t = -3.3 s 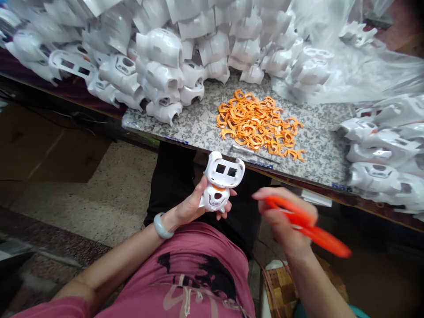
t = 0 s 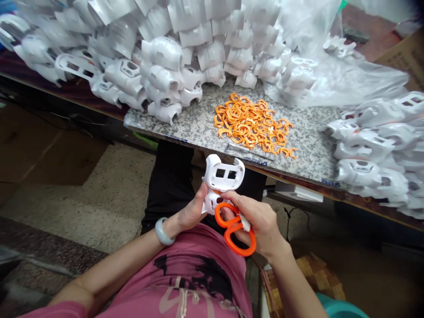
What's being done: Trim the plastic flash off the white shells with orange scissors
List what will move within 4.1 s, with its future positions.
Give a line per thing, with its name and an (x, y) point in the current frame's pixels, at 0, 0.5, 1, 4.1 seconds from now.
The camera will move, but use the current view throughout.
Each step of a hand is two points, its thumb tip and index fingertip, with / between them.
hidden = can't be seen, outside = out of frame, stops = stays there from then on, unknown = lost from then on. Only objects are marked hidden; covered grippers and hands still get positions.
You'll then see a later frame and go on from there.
orange-handled scissors: (235, 229) (226, 228) (234, 217) (357, 18)
white plastic shell: (221, 184) (217, 184) (204, 180) hidden
white plastic shell: (338, 47) (338, 47) hidden (335, 26)
left hand: (206, 180)/(234, 181) (203, 185)/(230, 186) (187, 172)/(222, 180) unknown
right hand: (228, 213)/(220, 197) (224, 217)/(218, 195) (213, 217)/(217, 207) (346, 28)/(350, 32)

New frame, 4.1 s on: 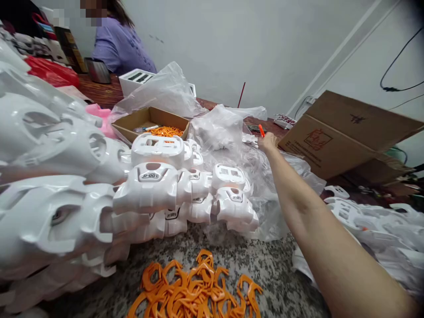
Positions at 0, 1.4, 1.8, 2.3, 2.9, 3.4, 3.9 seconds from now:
orange-handled scissors: (262, 133) hidden hidden hidden outside hidden hidden
white plastic shell: (252, 140) outside hidden hidden hidden hidden hidden

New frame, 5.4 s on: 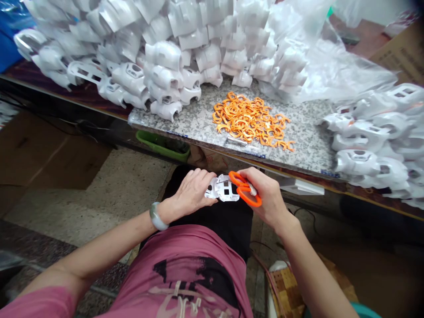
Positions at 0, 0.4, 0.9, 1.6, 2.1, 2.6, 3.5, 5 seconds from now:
orange-handled scissors: (244, 188) (248, 189) (246, 192) (320, 174) (317, 156) (298, 152) (306, 112) (260, 208)
white plastic shell: (219, 188) (218, 187) (218, 186) (215, 188) (214, 188) (214, 190) (210, 195) (217, 177)
left hand: (217, 199)/(215, 181) (216, 197)/(212, 180) (215, 197)/(212, 179) (213, 198)/(211, 181) (207, 186)/(216, 195) (209, 189)/(218, 198) (204, 194)/(220, 198) (200, 170)/(232, 181)
right hand: (237, 185)/(235, 183) (238, 186)/(236, 184) (240, 189)/(238, 187) (287, 164)/(284, 168) (293, 145)/(291, 149) (279, 146)/(278, 151) (294, 118)/(294, 126) (254, 189)/(244, 180)

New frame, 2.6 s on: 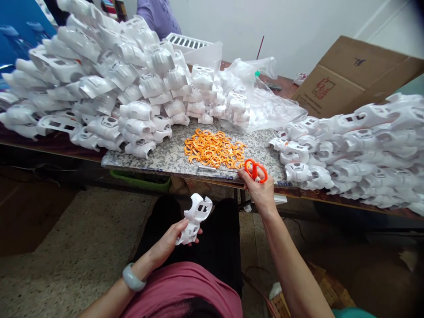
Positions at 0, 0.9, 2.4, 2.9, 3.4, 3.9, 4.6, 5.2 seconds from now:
orange-handled scissors: (255, 172) (256, 141) (227, 228) (210, 247) (213, 254) (212, 253) (212, 247) (212, 250)
white plastic shell: (195, 219) (190, 225) (193, 206) (199, 208) (195, 208) (195, 209) (196, 208) (201, 211)
small orange curved clip: hidden hidden (203, 206) (196, 217) (193, 217) (191, 218) (192, 215) (197, 219)
left hand: (188, 218)/(200, 226) (184, 225)/(201, 226) (177, 202)/(208, 207) (183, 205)/(212, 204) (178, 204)/(209, 208) (178, 206)/(210, 211) (180, 204)/(210, 210) (187, 206)/(213, 211)
right hand: (240, 170)/(242, 173) (249, 145)/(252, 151) (221, 212)/(212, 206) (206, 228)/(199, 220) (208, 238)/(194, 220) (203, 238)/(195, 220) (205, 236)/(196, 218) (207, 240)/(199, 220)

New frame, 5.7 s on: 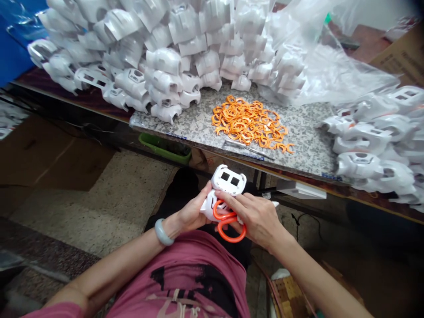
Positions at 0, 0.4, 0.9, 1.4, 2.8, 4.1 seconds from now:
orange-handled scissors: (230, 220) (233, 223) (238, 224) (239, 220) (229, 218) (302, 213)
small orange curved clip: (218, 193) (218, 194) (219, 194) (219, 189) hidden (220, 207)
left hand: (210, 184)/(227, 199) (210, 184)/(226, 200) (213, 183)/(233, 199) (209, 178)/(230, 188) (211, 180)/(229, 199) (206, 192)/(234, 220)
right hand: (221, 219)/(218, 193) (226, 221)/(221, 196) (230, 221)/(223, 193) (232, 218)/(225, 189) (226, 213)/(220, 194) (305, 206)/(273, 228)

